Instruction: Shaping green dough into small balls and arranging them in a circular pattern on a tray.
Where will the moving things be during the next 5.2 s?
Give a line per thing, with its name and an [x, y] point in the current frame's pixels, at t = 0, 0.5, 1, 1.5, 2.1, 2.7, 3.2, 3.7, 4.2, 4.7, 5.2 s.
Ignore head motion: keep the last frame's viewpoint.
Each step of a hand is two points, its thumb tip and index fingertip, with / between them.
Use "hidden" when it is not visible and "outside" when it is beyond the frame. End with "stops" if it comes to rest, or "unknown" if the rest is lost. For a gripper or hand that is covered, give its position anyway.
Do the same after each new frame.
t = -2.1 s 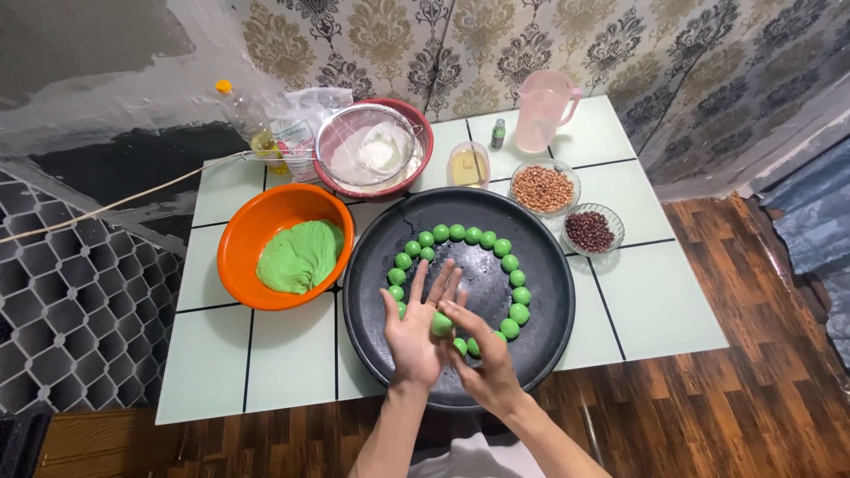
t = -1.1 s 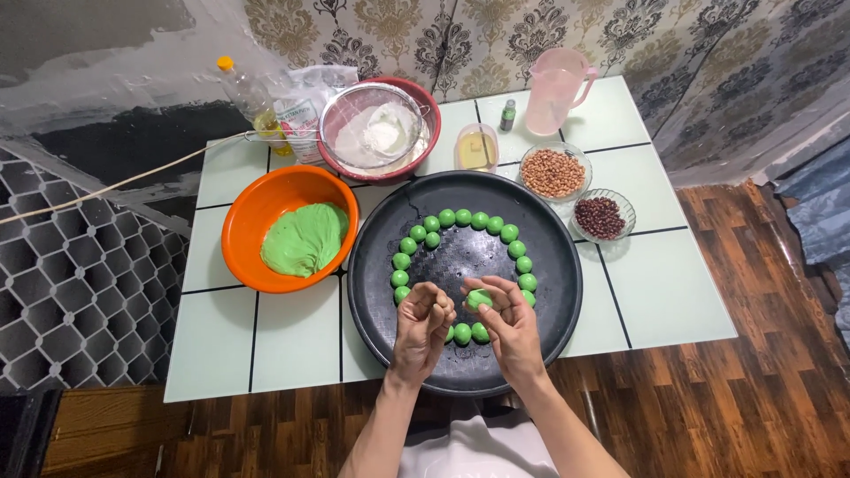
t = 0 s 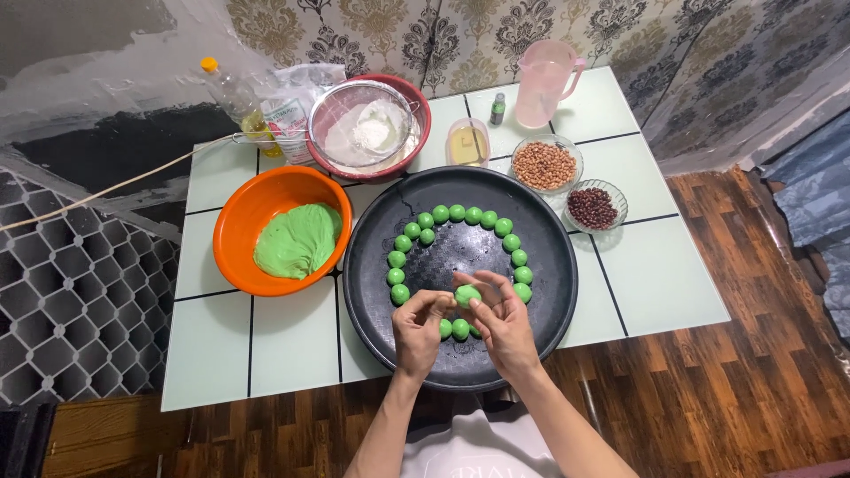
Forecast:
small piece of green dough: [467, 296] [469, 291] [465, 335] [461, 317] [470, 323] hidden hidden [447, 304] [434, 300] stops
left hand: [450, 295]/[456, 303] [463, 299]/[462, 279] [418, 282]/[427, 251] [418, 293]/[450, 259] [453, 279]/[469, 248] [423, 253]/[463, 222] [415, 265]/[472, 232] [385, 260]/[443, 221] [373, 260]/[417, 225] [372, 250]/[424, 222] [375, 255]/[437, 222]
right hand: [470, 301]/[474, 272] [485, 289]/[481, 268] [459, 275]/[478, 229] [487, 259]/[494, 222] [489, 253]/[476, 219] [457, 280]/[451, 227] [485, 255]/[466, 217] [467, 239]/[446, 215] [440, 242]/[425, 223] [439, 291]/[447, 266] [444, 271]/[445, 248]

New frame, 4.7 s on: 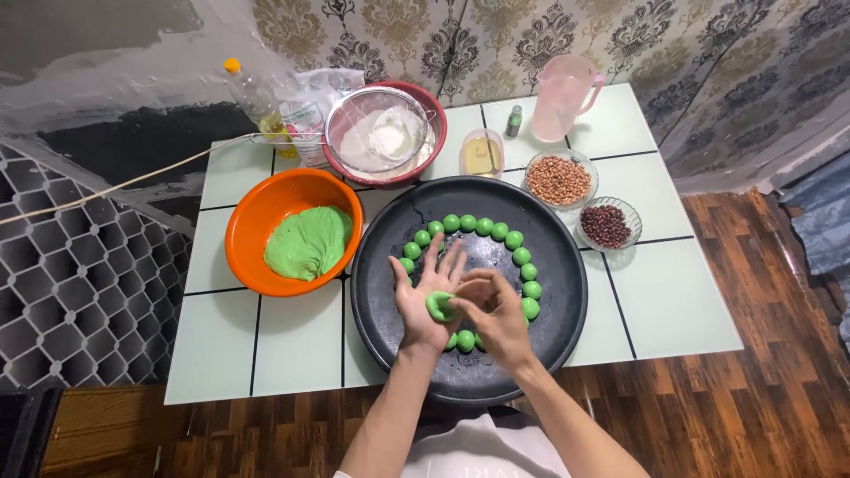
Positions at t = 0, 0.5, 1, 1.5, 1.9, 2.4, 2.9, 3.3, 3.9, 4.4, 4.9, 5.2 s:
small piece of green dough: [440, 307] [441, 307] [445, 315] [449, 320] [452, 320] [437, 288] [428, 257] [436, 280] [429, 278] [468, 278] stops
left hand: [385, 256]/[438, 230] [387, 260]/[451, 231] [389, 263]/[453, 233] [399, 265]/[451, 236] [413, 251]/[461, 236] [395, 246]/[443, 220] [377, 220]/[428, 191] [390, 244]/[433, 225] [389, 240]/[424, 233] [397, 257]/[424, 251] [400, 269]/[428, 259] [385, 266]/[415, 253]
right hand: [449, 301]/[458, 276] [456, 282]/[459, 259] [460, 248]/[453, 223] [443, 247]/[440, 219] [454, 245]/[452, 226] [556, 202]/[549, 199] [559, 196]/[554, 189] [492, 188]/[480, 179] [434, 279]/[436, 268] [467, 280]/[464, 270] [466, 167]/[474, 152] [464, 163]/[472, 146]

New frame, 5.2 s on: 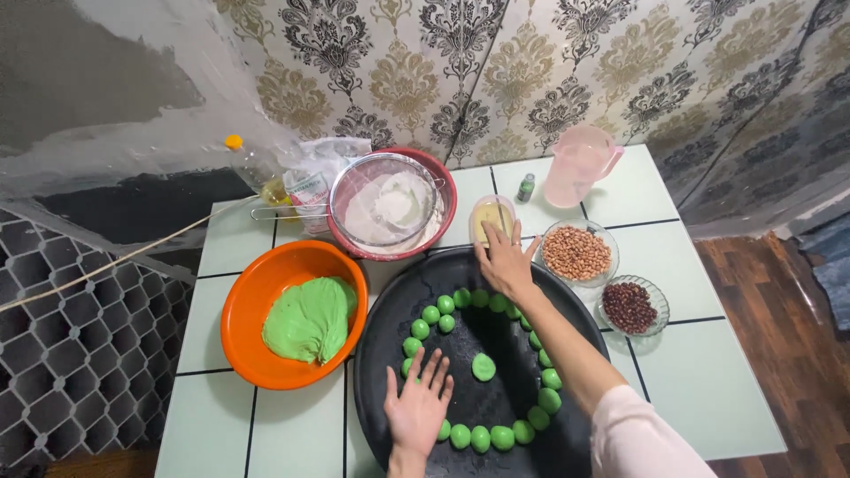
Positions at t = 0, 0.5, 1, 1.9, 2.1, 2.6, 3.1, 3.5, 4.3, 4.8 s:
small piece of green dough: [483, 366] [483, 366] [483, 366] [483, 366] [479, 368] [439, 437] outside outside [492, 427] [476, 430]
left hand: [391, 365]/[424, 346] [399, 329]/[446, 301] [401, 351]/[451, 322] [338, 388]/[382, 346] [357, 385]/[400, 348] [392, 378]/[438, 346] [413, 393]/[485, 371] [402, 397]/[464, 359] [506, 423]/[493, 390] [433, 391]/[452, 375]
right hand: [476, 246]/[483, 225] [450, 422]/[439, 379] [436, 469]/[423, 416] [491, 358]/[490, 345] [476, 364]/[482, 354] [443, 422]/[436, 394] [441, 389]/[453, 346] [448, 371]/[448, 335] [514, 346]/[510, 324] [474, 412]/[478, 377]

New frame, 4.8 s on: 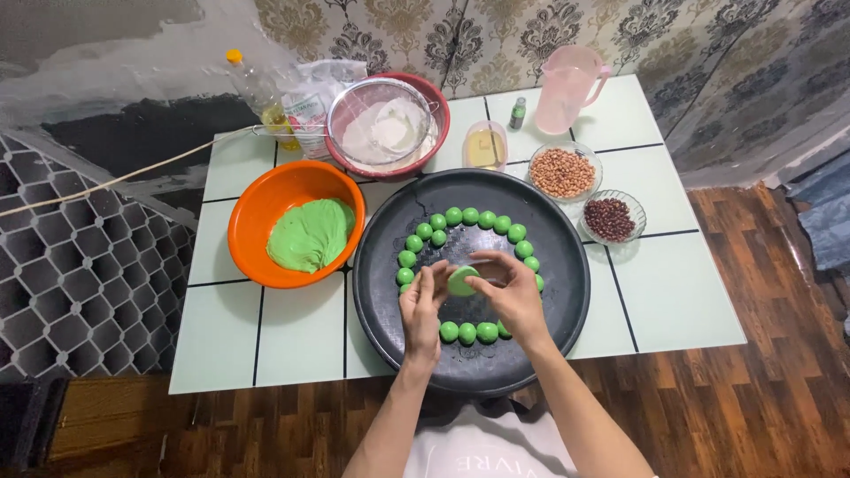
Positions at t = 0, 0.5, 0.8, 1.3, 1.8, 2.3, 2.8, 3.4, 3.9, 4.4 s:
small piece of green dough: [462, 280] [446, 324] [442, 327] [449, 321] [434, 326] [427, 318] [452, 355] [459, 318] [445, 300] [449, 341]
left hand: [427, 267]/[445, 258] [392, 266]/[453, 235] [385, 270]/[445, 243] [384, 272]/[437, 235] [377, 272]/[429, 234] [380, 273]/[437, 239] [394, 280]/[457, 251] [393, 275]/[446, 240] [386, 267]/[434, 243] [410, 272]/[471, 244]
right hand: [462, 282]/[467, 254] [455, 260]/[460, 227] [438, 251]/[432, 224] [459, 239]/[443, 221] [440, 313]/[437, 289] [439, 322]/[432, 306] [446, 256]/[453, 222] [450, 251]/[446, 227] [446, 299]/[444, 278] [443, 262]/[452, 229]

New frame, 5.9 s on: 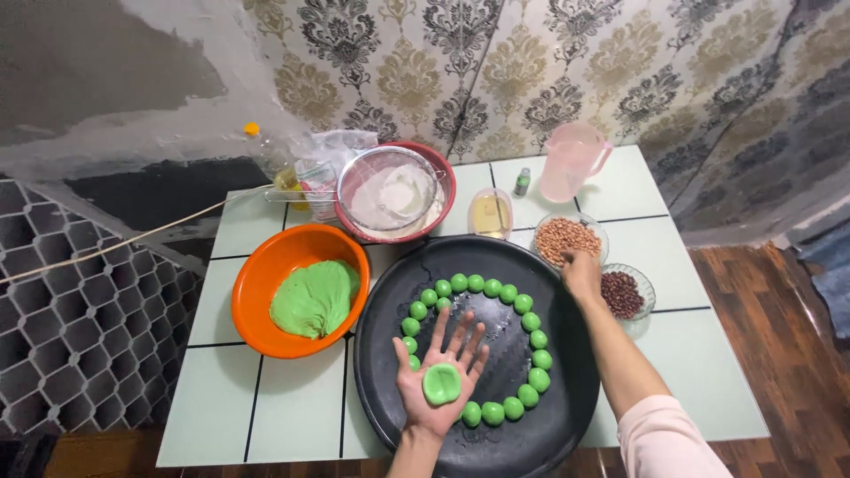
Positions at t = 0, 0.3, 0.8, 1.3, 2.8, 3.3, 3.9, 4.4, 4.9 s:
small piece of green dough: [441, 384] [425, 382] [422, 376] [416, 358] [436, 388] [438, 390] [452, 399] [450, 400] [455, 413]
left hand: [394, 337]/[446, 307] [376, 340]/[424, 309] [377, 338]/[421, 310] [366, 321]/[412, 292] [392, 341]/[441, 313] [382, 350]/[440, 313] [395, 355]/[448, 322] [395, 347]/[456, 319] [423, 350]/[485, 330]
right hand: [568, 265]/[560, 253] [566, 262]/[559, 260] [576, 259]/[560, 255] [515, 265]/[522, 252] [448, 392]/[441, 383] [445, 400]/[442, 398] [460, 399]/[446, 390] [469, 412]/[447, 400] [489, 416]/[446, 398]

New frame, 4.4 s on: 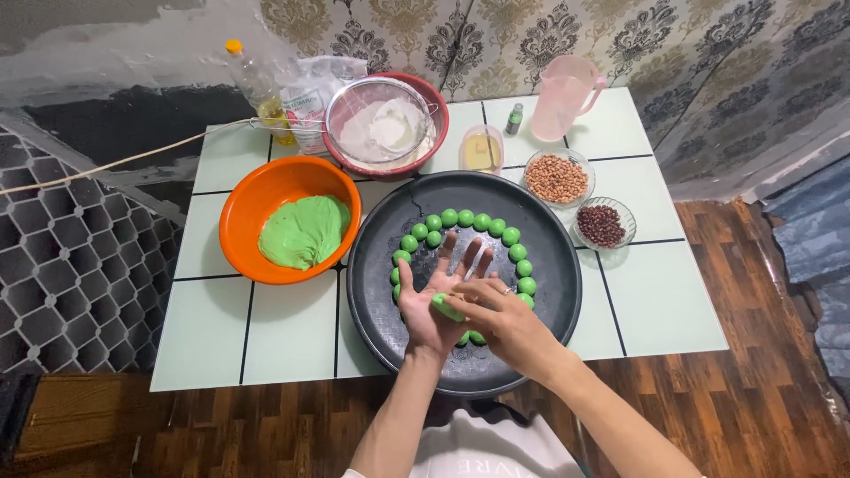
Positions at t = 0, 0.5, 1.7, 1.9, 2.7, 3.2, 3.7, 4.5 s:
left hand: [394, 260]/[452, 234] [420, 263]/[480, 245] [409, 255]/[470, 241] [410, 254]/[470, 242] [411, 253]/[475, 243] [410, 252]/[468, 240] [397, 256]/[457, 241] [402, 260]/[465, 243]
right hand: [464, 317]/[445, 304] [482, 325]/[443, 305] [462, 311]/[449, 309] [461, 322]/[446, 310] [473, 308]/[451, 307] [475, 302]/[455, 305] [452, 311]/[439, 310] [470, 316]/[449, 314]

